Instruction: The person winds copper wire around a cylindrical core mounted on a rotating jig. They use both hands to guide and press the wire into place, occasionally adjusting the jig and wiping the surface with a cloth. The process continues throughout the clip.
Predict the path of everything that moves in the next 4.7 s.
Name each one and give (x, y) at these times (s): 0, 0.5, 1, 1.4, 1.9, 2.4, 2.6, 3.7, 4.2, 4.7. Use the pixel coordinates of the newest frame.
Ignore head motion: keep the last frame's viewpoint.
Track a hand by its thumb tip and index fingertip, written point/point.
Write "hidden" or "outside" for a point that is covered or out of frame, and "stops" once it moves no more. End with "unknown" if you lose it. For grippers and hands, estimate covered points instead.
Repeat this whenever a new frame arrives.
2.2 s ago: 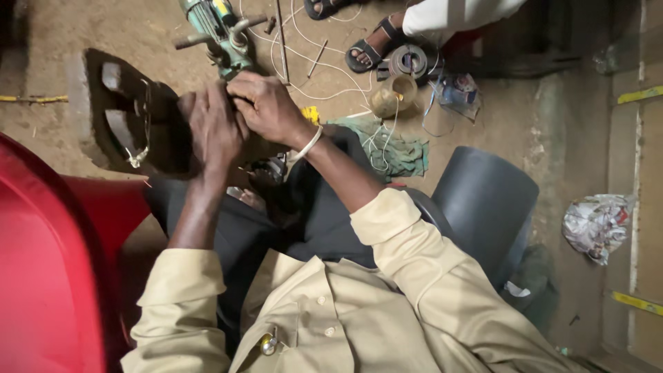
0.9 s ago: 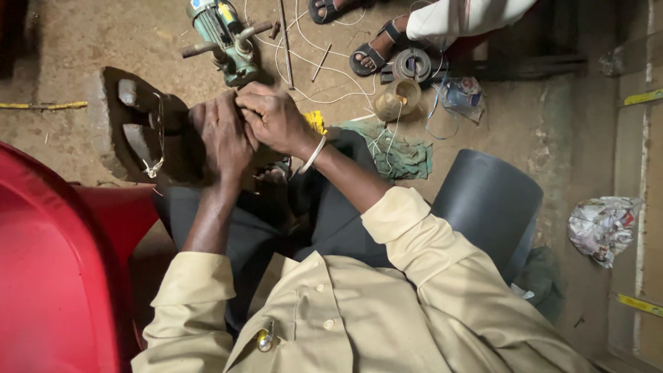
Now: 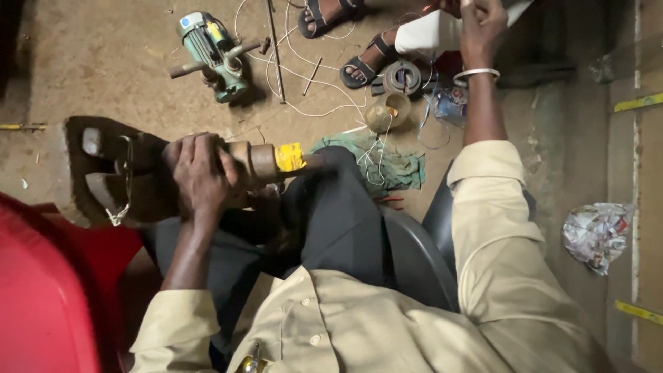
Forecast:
wooden winding jig with stepped core: (171, 174) (165, 179) (172, 176) (172, 173) (181, 170) (203, 161) (221, 154) (205, 155) stops
left hand: (221, 152)/(215, 137) (215, 155)/(213, 147) (223, 152)/(217, 142) (232, 153)/(225, 143) (236, 149)/(224, 136) (250, 138)/(239, 128) (259, 127)/(249, 121) (255, 136)/(247, 126) stops
right hand: outside outside (338, 185)/(339, 181) (330, 193)/(333, 191) (336, 183)/(337, 184) (308, 149)/(308, 140) (254, 121)/(241, 103) (256, 130)/(245, 116) stops

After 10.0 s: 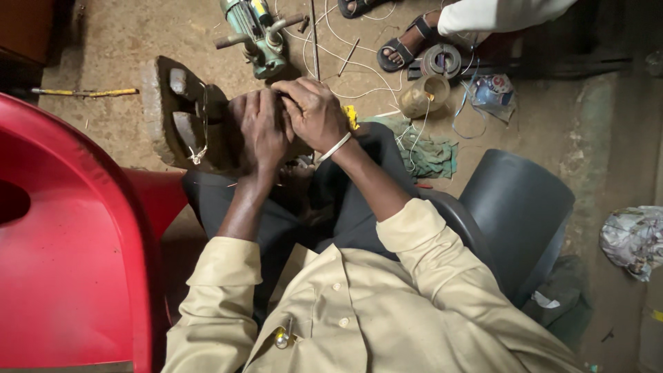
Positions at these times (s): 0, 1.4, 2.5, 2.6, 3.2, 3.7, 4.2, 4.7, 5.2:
wooden winding jig with stepped core: (230, 120) (231, 120) (231, 119) (231, 119) (231, 119) (233, 118) (233, 119) (244, 120) (244, 118)
left hand: (283, 111)/(274, 99) (284, 107)/(275, 97) (284, 107)/(275, 93) (285, 108)/(274, 88) (287, 119)/(276, 79) (284, 112)/(261, 70) (283, 109)/(261, 70) (290, 110)/(274, 77) (292, 105)/(279, 101)
right hand: (285, 99)/(277, 83) (286, 99)/(277, 83) (289, 101)/(268, 75) (291, 102)/(269, 78) (294, 102)/(275, 67) (295, 107)/(282, 100) (288, 97)/(285, 87) (301, 103)/(304, 97) (311, 78)/(307, 79)

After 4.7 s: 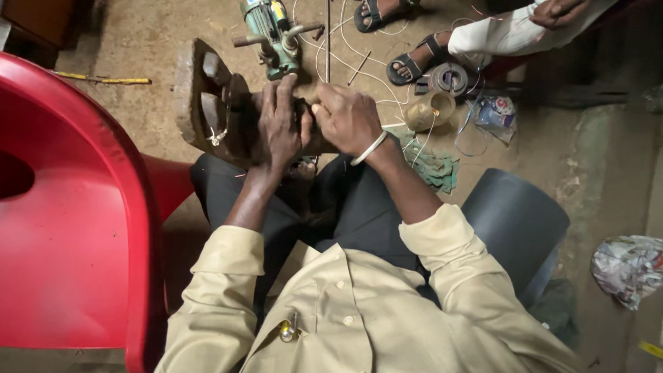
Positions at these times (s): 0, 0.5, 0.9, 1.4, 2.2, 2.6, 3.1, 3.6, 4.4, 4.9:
wooden winding jig with stepped core: (259, 116) (258, 114) (260, 115) (254, 117) (259, 116) (259, 116) (259, 117) (258, 115) (270, 127) (276, 127)
small green cloth: hidden (308, 93) (356, 78) (312, 102) (323, 89) (312, 102) (306, 103) (304, 96) (309, 107) (318, 108)
left hand: (305, 110)/(292, 76) (307, 105)/(295, 100) (305, 114)/(295, 101) (299, 113)/(289, 99) (305, 115)/(296, 98) (304, 115)/(294, 99) (301, 114)/(292, 98) (303, 110)/(294, 96) (267, 170)/(196, 161) unknown
right hand: (316, 105)/(320, 99) (327, 82)/(323, 82) (371, 58)/(366, 58) (325, 83)/(317, 80) (325, 68)/(322, 69) (312, 94)/(310, 93) (309, 102)/(301, 89) (306, 99)/(302, 89) (309, 103)/(306, 98) (317, 101)/(315, 97)

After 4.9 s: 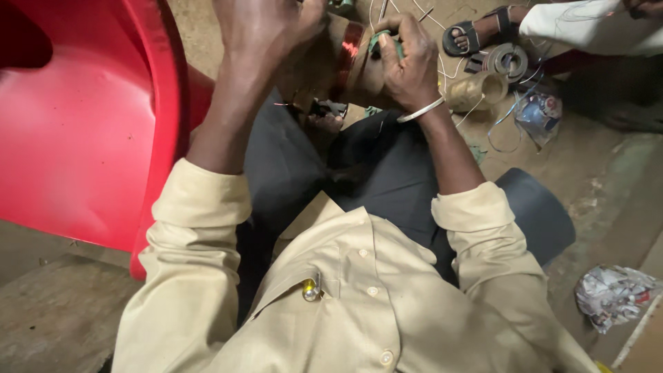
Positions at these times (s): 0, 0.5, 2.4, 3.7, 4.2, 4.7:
wooden winding jig with stepped core: (326, 54) (324, 50) (284, 25) (303, 37) (325, 30) (347, 22)
small green cloth: (381, 44) outside hidden hidden hidden (391, 22)
copper wire coil: (348, 56) (345, 57) (335, 39) (328, 52) outside (363, 8)
right hand: (383, 34)/(382, 28) outside outside (366, 19)/(364, 12) (341, 104)/(344, 102) (403, 14)/(411, 14)

